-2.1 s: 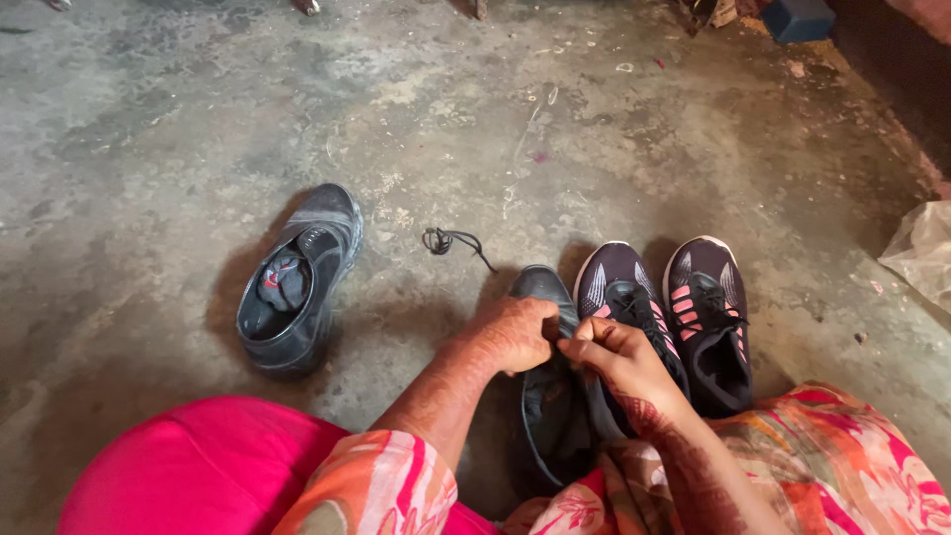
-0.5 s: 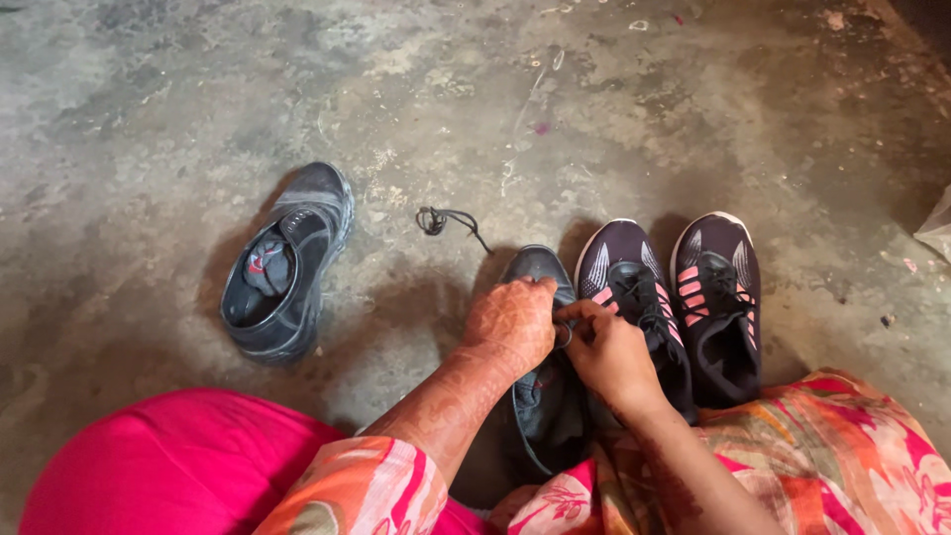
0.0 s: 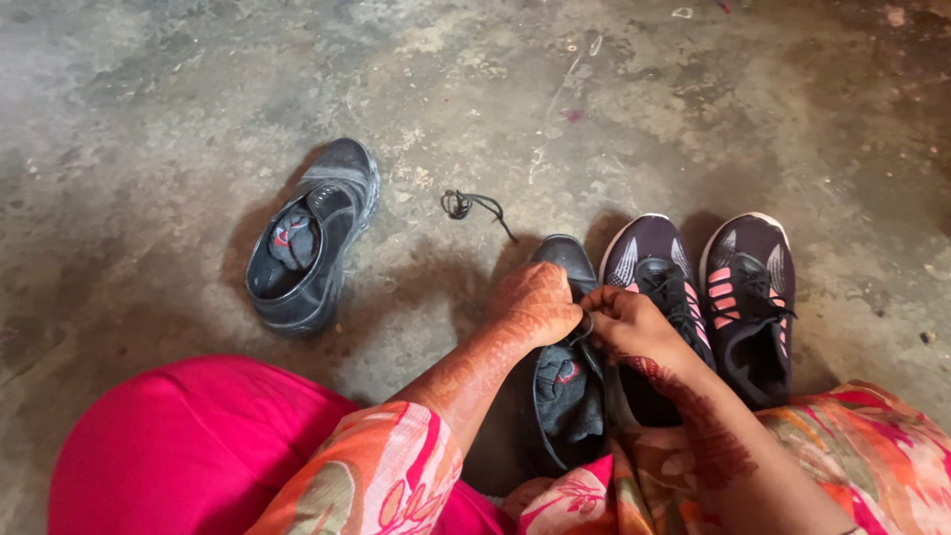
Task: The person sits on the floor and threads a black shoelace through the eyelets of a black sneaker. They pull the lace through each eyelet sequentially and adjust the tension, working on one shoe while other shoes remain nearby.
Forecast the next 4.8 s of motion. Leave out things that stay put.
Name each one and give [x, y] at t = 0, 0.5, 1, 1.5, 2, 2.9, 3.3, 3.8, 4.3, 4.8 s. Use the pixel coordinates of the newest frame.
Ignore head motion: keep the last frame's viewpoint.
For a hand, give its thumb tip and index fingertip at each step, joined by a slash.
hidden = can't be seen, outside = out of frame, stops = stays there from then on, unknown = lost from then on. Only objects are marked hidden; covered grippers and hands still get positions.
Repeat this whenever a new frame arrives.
black shoelace: [584, 322] [606, 303] [592, 287] [590, 296] [592, 285] [618, 253] [631, 237] [636, 190] [596, 284] [585, 287]
left hand: [570, 314]/[560, 309] [552, 300]/[548, 293] [605, 295]/[586, 284] [579, 308]/[552, 312] [587, 292]/[606, 268] [641, 255]/[639, 287] [619, 259]/[624, 240] [646, 248]/[660, 199] [565, 311]/[561, 304] [579, 294]/[578, 283]
right hand: [589, 320]/[581, 318] [624, 294]/[632, 289] [588, 327]/[581, 309] [595, 314]/[594, 312] [578, 332]/[581, 312] [568, 339]/[570, 320] [566, 339]/[575, 327] [567, 322]/[572, 309] [605, 307]/[604, 275] [586, 327]/[592, 305]

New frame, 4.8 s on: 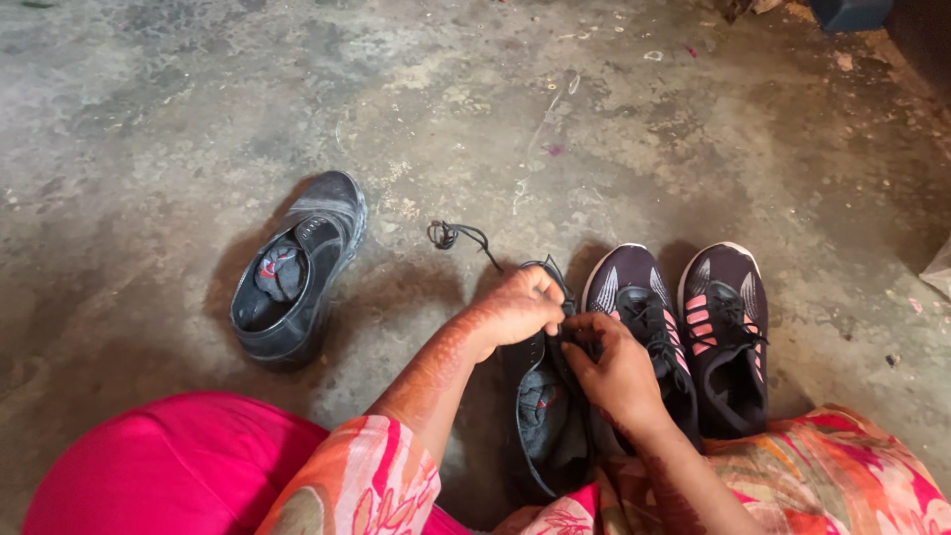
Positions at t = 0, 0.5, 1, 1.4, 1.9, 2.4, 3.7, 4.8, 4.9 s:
black shoelace: [565, 309] [562, 310] [564, 267] [522, 279] [572, 292] [572, 290] [551, 289] stops
left hand: [559, 316]/[558, 305] [561, 296]/[573, 282] [550, 227]/[569, 266] [533, 208]/[540, 234] [492, 294]/[486, 287] [531, 304]/[518, 317] [548, 289]/[555, 291] [548, 305]/[546, 307] [551, 306]/[547, 310]
right hand: [567, 349]/[572, 327] [565, 325]/[565, 325] [593, 305]/[587, 302] [568, 338]/[571, 328] [596, 297]/[593, 282] [595, 284]/[602, 277] [543, 323]/[554, 311] [571, 301]/[568, 303] [573, 296]/[572, 300]

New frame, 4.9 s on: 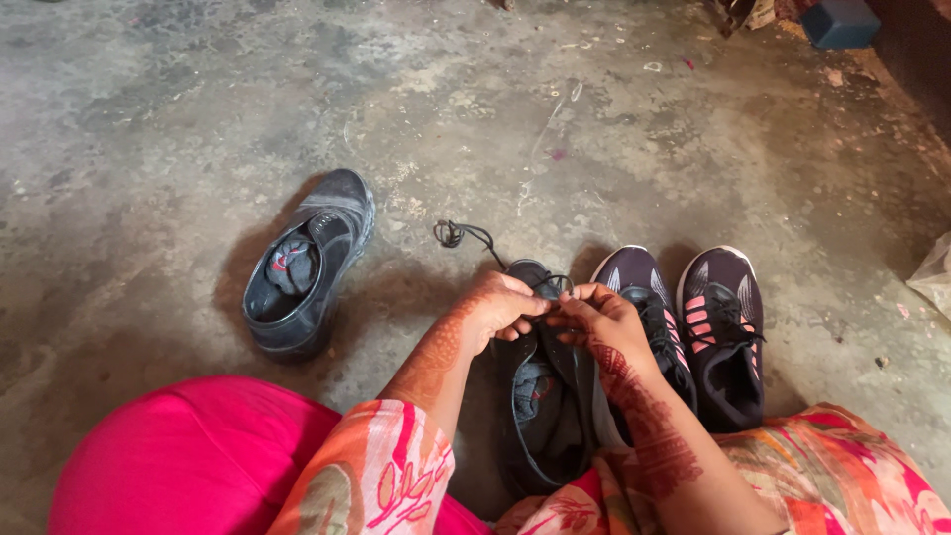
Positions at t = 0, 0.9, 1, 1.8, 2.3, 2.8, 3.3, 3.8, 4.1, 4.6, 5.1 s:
black shoelace: [553, 287] [499, 273] [521, 308] [555, 288] [549, 300] [539, 316] [550, 323] stops
left hand: [545, 305]/[541, 309] [496, 220]/[499, 253] [528, 258]/[520, 289] [543, 288]/[534, 289] [527, 282]/[523, 289] [526, 324]/[513, 313] [519, 324]/[516, 309] [511, 323]/[511, 308] [507, 324]/[505, 315] [525, 338]/[509, 337] [528, 326]/[517, 309]
right hand: [567, 295]/[565, 299] [621, 306]/[631, 291] [611, 294]/[621, 277] [559, 301]/[564, 290] [544, 325]/[548, 309] [543, 330]/[549, 311] [553, 334]/[557, 322] [552, 355]/[552, 340] [551, 351]/[552, 346] [550, 356]/[548, 345] [545, 348]/[549, 340]

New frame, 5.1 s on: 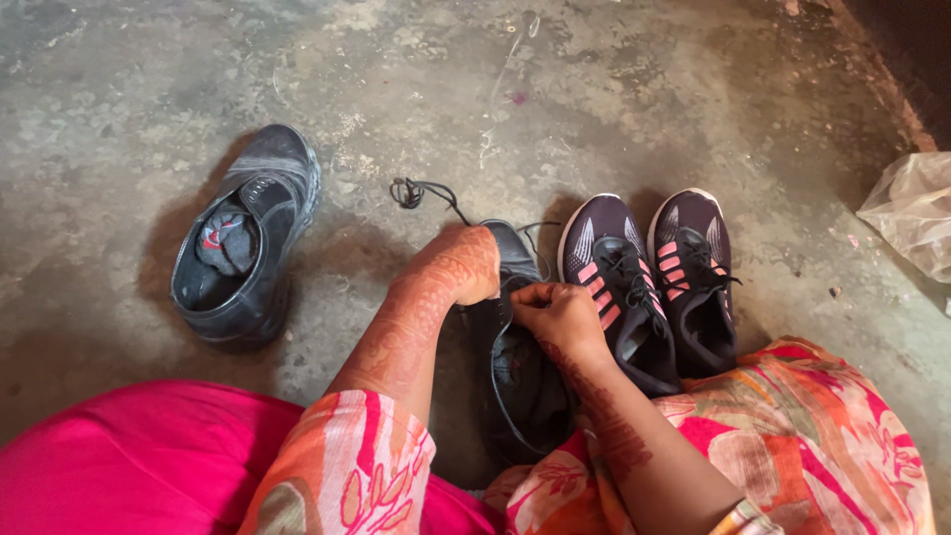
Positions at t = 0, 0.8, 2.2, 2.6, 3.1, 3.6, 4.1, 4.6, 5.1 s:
black shoelace: [510, 282] [508, 285] [529, 289] [524, 308] [552, 351] [535, 283] [531, 285] [546, 285] [543, 277]
left hand: [492, 289]/[479, 273] [482, 267]/[479, 270] [508, 285]/[499, 274] [507, 277]/[505, 275] [495, 284]/[515, 275] [527, 312]/[523, 304] [502, 281]/[515, 289] [510, 284]/[510, 283] [506, 287]/[518, 286]
right hand: [510, 312]/[513, 302] [509, 305]/[514, 303] [541, 312]/[549, 323] [526, 322]/[540, 337] [549, 351]/[557, 356] [612, 224]/[592, 210] [543, 321]/[548, 312] [585, 310]/[594, 313] [597, 256]/[597, 269]

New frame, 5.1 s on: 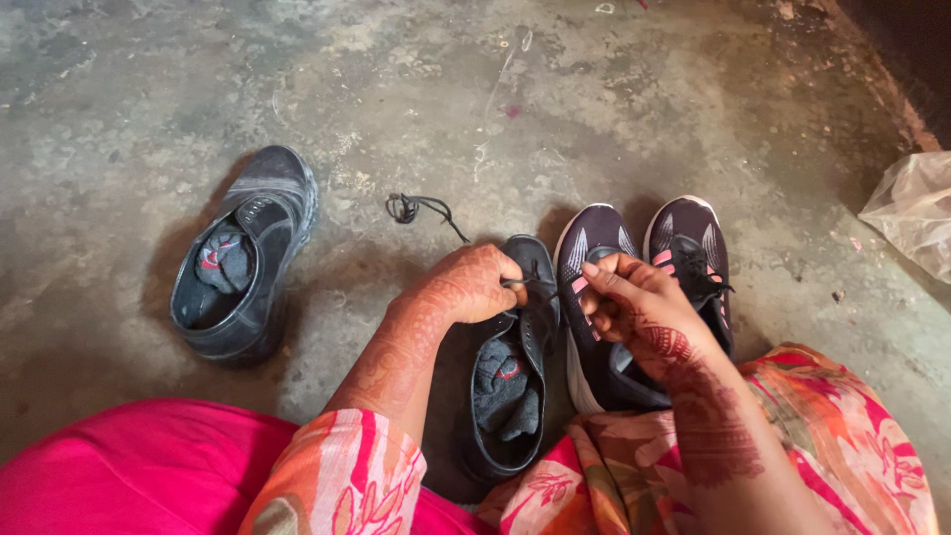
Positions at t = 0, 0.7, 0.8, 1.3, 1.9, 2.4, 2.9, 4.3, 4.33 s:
black shoelace: [542, 290] [546, 288] [551, 284] [566, 275] [549, 300] [535, 292] [543, 287] [567, 262] [564, 264]
left hand: [506, 301]/[518, 299] [557, 271]/[552, 275] [559, 267]/[552, 270] [561, 272]/[584, 234] [515, 289]/[515, 291] [528, 297]/[531, 284] [535, 280]/[533, 281] [568, 256]/[581, 237] [567, 254]/[580, 231]
right hand: [595, 268]/[596, 281] [540, 337]/[530, 321] [553, 324]/[539, 313] [560, 315]/[561, 313] [568, 305]/[572, 295] [530, 310]/[534, 305] [529, 309]/[534, 308] [544, 294]/[573, 251] [548, 291]/[573, 256]

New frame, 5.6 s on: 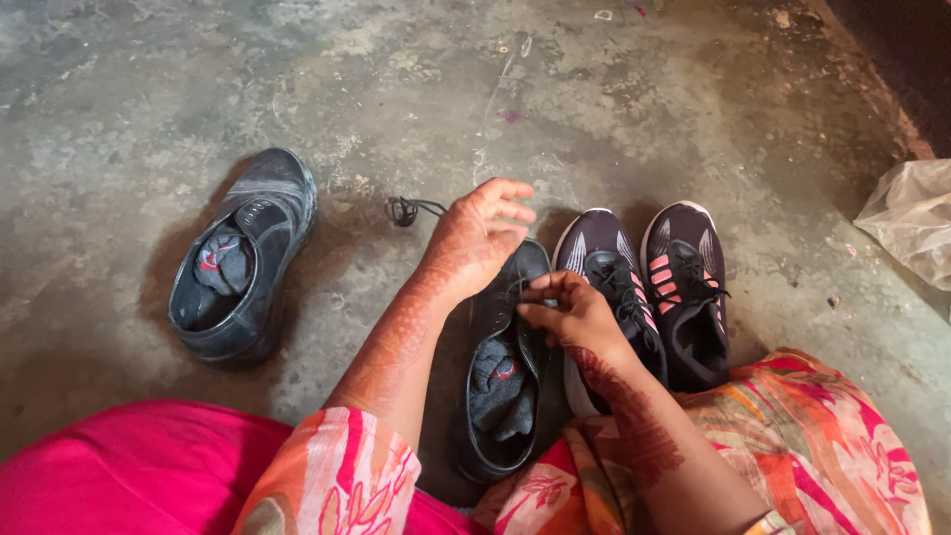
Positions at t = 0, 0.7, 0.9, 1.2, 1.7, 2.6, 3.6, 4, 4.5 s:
black sneaker: [505, 357] [502, 352] [502, 352] [502, 352] [502, 352] [502, 352] [485, 352] [486, 349] [483, 365]
black shoelace: [522, 288] [558, 267] [549, 251] [551, 233] [528, 206] [512, 254] [522, 286] [529, 285] [548, 284]
left hand: [518, 233]/[528, 200] [517, 259]/[509, 249] [515, 231]/[509, 217] [513, 215]/[514, 229] [521, 215]/[529, 233] [488, 215]/[459, 222] [479, 284]/[472, 277] [487, 294]/[473, 273] [494, 346]/[485, 301]
right hand: [529, 310]/[539, 291] [597, 239]/[603, 224] [599, 231]/[608, 219] [621, 199]/[629, 186] [566, 179]/[572, 169] [526, 270]/[517, 278] [546, 278]/[549, 273] [554, 290]/[556, 280] [603, 247]/[595, 271]

